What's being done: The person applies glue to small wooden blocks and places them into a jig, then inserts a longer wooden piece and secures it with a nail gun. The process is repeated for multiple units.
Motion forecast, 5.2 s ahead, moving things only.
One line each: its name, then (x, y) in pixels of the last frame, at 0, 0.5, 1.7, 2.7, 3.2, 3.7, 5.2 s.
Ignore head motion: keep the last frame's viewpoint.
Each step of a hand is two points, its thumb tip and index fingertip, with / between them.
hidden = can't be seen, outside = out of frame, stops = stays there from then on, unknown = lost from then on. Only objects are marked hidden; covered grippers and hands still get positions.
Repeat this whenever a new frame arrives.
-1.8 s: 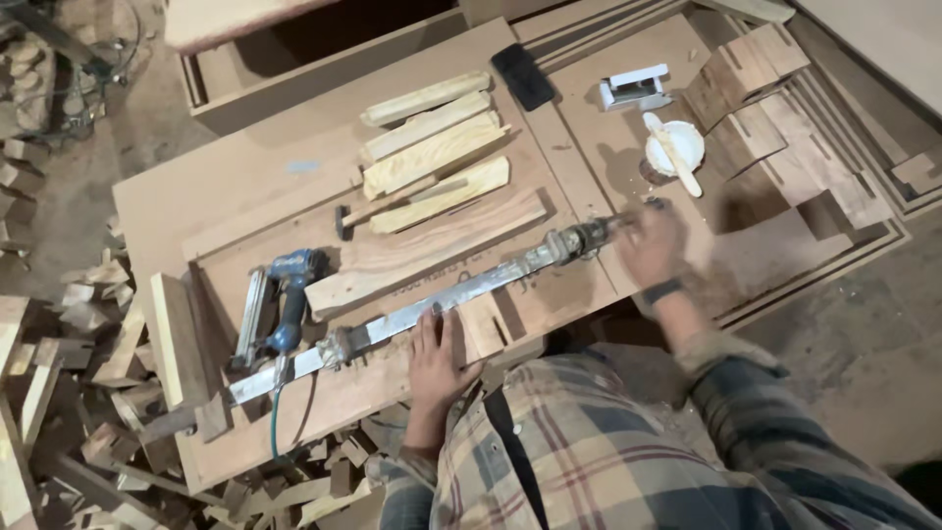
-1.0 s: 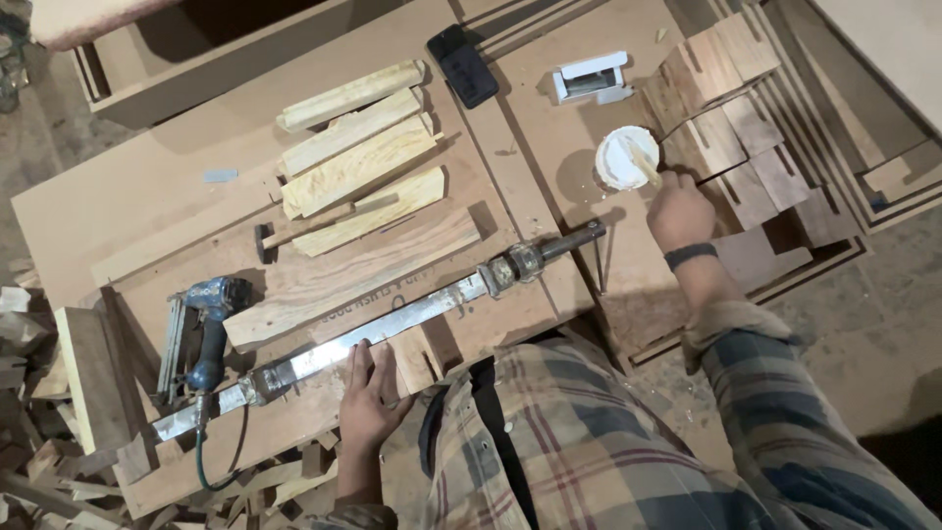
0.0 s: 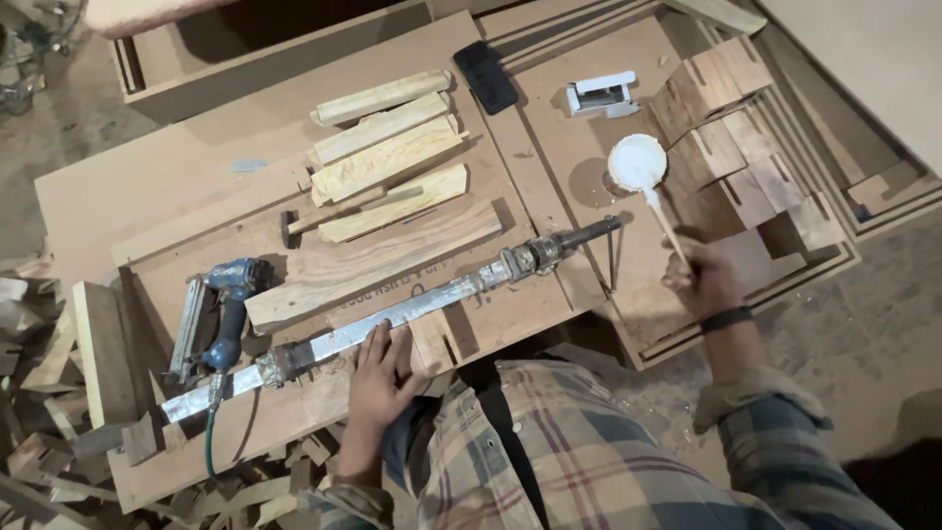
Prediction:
flat wooden glue stick: (665, 225) (477, 377) (389, 419) (421, 416) (383, 446) (385, 455) (457, 374)
left hand: (428, 370)/(401, 326) (414, 338)/(397, 296) (408, 350)/(394, 315) (412, 342)/(396, 315) (402, 348)/(386, 313) (399, 346)/(385, 309) (428, 340)/(411, 291)
right hand: (686, 247)/(667, 246) (503, 400)/(502, 391) (422, 460)/(419, 436) (450, 462)/(453, 437) (402, 475)/(403, 446) (402, 480)/(409, 451) (481, 405)/(478, 390)

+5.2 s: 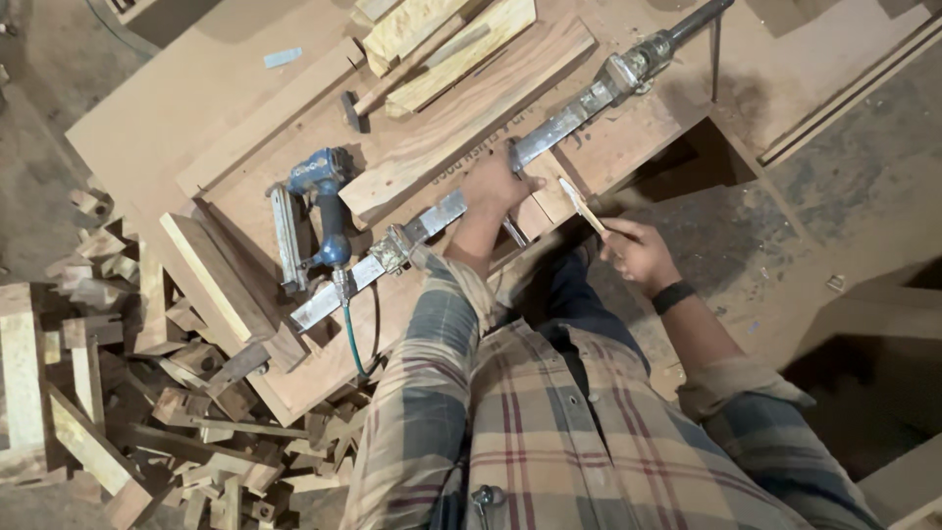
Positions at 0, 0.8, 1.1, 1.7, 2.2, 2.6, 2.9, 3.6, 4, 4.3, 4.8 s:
flat wooden glue stick: (584, 211) (710, 158) outside outside outside outside outside outside (768, 12) (646, 182) (591, 216)
left hand: (545, 185)/(510, 143) (533, 185)/(499, 150) (528, 193)/(500, 148) (530, 196)/(494, 153) (528, 193)/(498, 149) (527, 194)/(493, 156) (532, 193)/(498, 154) (530, 192)/(496, 155) (532, 185)/(498, 158) (538, 180)/(510, 140) (545, 183)/(506, 155)
right hand: (611, 240)/(600, 230) (720, 187)/(724, 164) outside outside outside outside outside (755, 17)/outside (768, 70)/(779, 40) (671, 221)/(665, 195) (612, 245)/(606, 226)

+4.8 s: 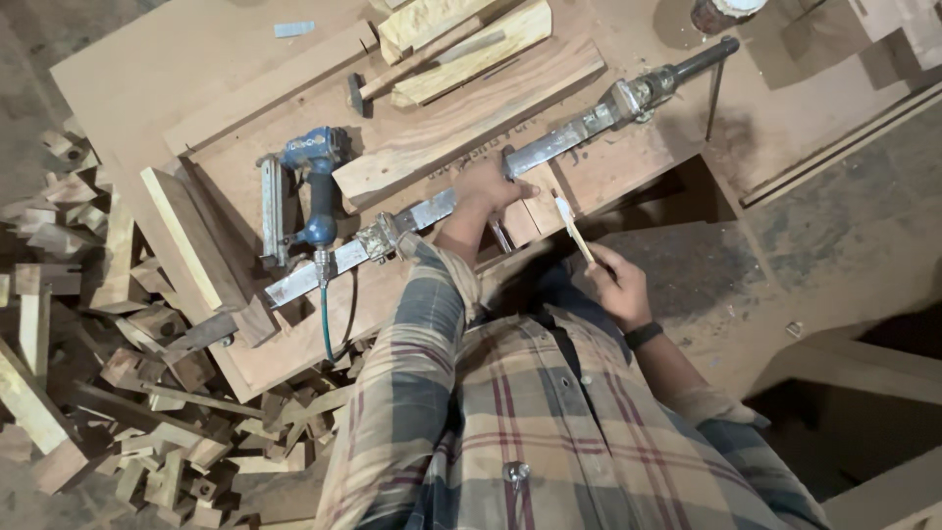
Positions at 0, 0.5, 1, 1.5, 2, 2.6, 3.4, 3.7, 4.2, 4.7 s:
flat wooden glue stick: (575, 234) (576, 229) (605, 249) (622, 263) (531, 255) (745, 140) outside stops
pale yellow wooden plank: (473, 56) (473, 56) (473, 56) (473, 56) (473, 56) (473, 56) (473, 56) (474, 65) (499, 90) (510, 213)
left hand: (535, 195)/(501, 162) (537, 195)/(507, 156) (536, 197)/(509, 155) (536, 196)/(510, 151) (539, 196)/(510, 149) (522, 201)/(500, 154) (514, 81)/(490, 57) (500, 75)/(467, 26) (520, 123)/(517, 85) (504, 257)/(474, 185)
right hand: (592, 265)/(588, 245) (599, 267)/(590, 255) (617, 275)/(615, 250) (654, 297)/(644, 271) (559, 283)/(545, 258) (759, 165)/(749, 152) (750, 90)/(753, 74) (750, 150)/(760, 131) (623, 203)/(590, 171) (567, 267)/(551, 256)

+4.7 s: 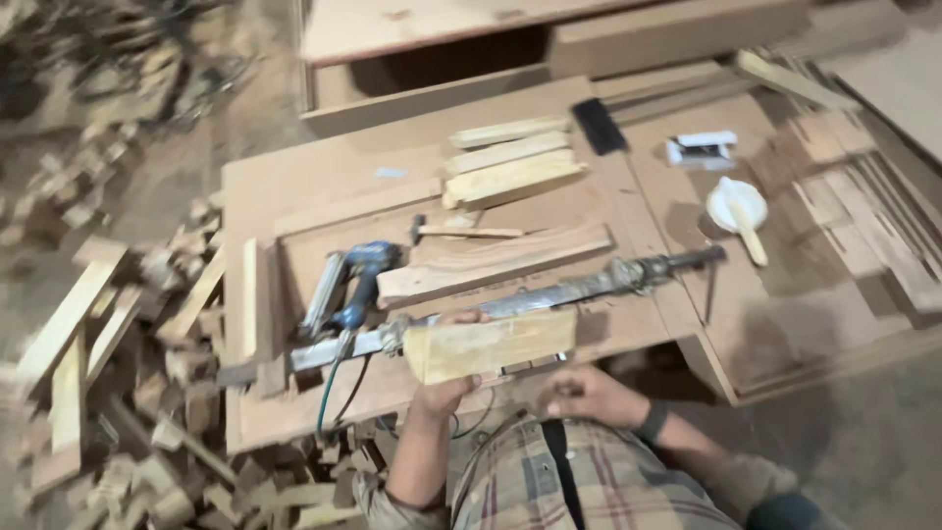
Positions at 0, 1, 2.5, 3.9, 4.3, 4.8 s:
small slotted wooden block: (512, 358) (506, 369) (493, 360) (510, 344) stops
small slotted wooden block: (543, 344) (543, 344) (543, 344) (549, 343) (594, 352) (526, 316)
pale yellow wooden plank: (492, 344) (587, 327) (534, 364) (510, 358) (510, 358) (508, 343)
left hand: (478, 381)/(471, 315) (523, 390)/(502, 367) (552, 373)/(524, 336) (499, 391)/(491, 368) (515, 394)/(480, 342) (527, 373)/(497, 317)
right hand: (548, 413)/(538, 399) (529, 361)/(536, 326) (512, 365)/(521, 350) (557, 375)/(547, 319) (602, 383)/(602, 320) (564, 364)/(531, 303)

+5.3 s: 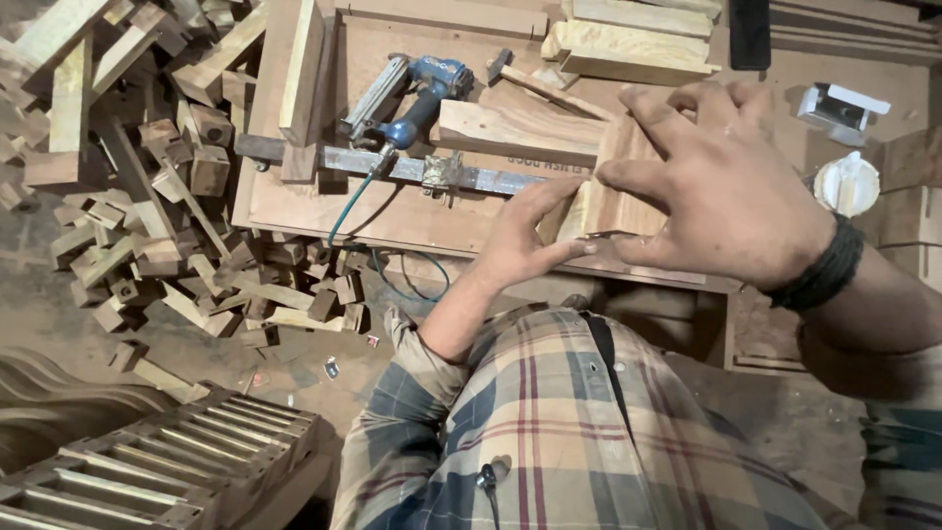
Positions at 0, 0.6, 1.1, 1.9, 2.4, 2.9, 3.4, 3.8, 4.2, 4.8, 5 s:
small slotted wooden block: (555, 224) hidden hidden hidden hidden hidden hidden hidden (550, 236) (500, 212) (459, 199)
small slotted wooden block: (630, 184) (617, 185) (623, 178) hidden hidden hidden hidden (614, 116) (771, 215) (739, 264) (687, 237)
pale yellow wooden plank: (577, 215) (575, 224) (582, 216) (567, 235) hidden hidden hidden hidden (653, 253) (619, 255) (574, 236)
left hand: (586, 247)/(579, 179) (582, 254)/(578, 184) (592, 253)/(582, 183) (605, 260)/(595, 197) (575, 247)/(566, 139) (581, 225)/(567, 136) (544, 242)/(522, 162) (538, 247)/(513, 173) (518, 263)/(500, 242) (510, 253)/(480, 210) (479, 237)/(446, 201)
right hand: (602, 259)/(611, 177) (585, 258)/(580, 194) (622, 184)/(589, 74) (537, 216)/(516, 128) (565, 273)/(580, 166) (520, 225)/(532, 140) (509, 199)/(519, 78) (570, 232)/(581, 130) (798, 249)/(845, 199) (719, 300)/(728, 281) (679, 271)/(688, 248)

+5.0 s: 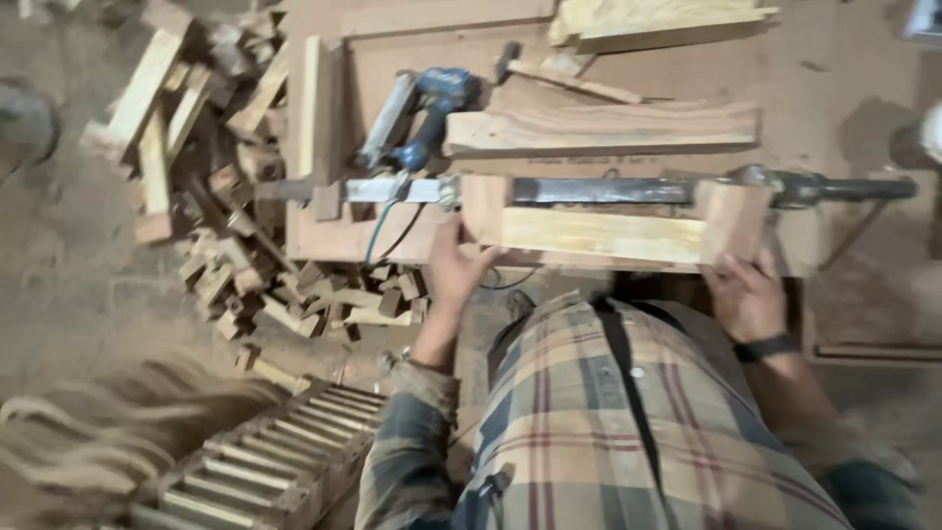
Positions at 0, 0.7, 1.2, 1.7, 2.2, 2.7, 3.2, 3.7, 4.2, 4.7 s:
small slotted wooden block: (483, 211) (489, 171) stops
small slotted wooden block: (733, 224) (726, 167) (731, 168) (743, 173) stops
pale yellow wooden plank: (603, 236) (604, 185) (612, 189) stops
long stepped wooden jig piece: (322, 115) (322, 115) (322, 115) (322, 115) (322, 115) (289, 116) (590, 297) (609, 244) (598, 232) (594, 234)
left hand: (505, 248)/(469, 216) (512, 215)/(462, 157) (475, 222)/(445, 164) (479, 210)/(472, 151) (457, 196)/(448, 150) (281, 140)/(270, 157) (509, 296)/(510, 278) (502, 261)/(496, 228) (493, 240)/(486, 218) (495, 246)/(489, 219)
right hand: (732, 257)/(744, 228) (713, 213)/(727, 195) (734, 178)/(756, 161) (665, 52)/(669, 5) (660, 110)/(660, 72) (687, 273)/(686, 253) (704, 300)/(684, 275) (713, 256)/(694, 249) (688, 240)/(674, 236) (685, 236)/(668, 228)

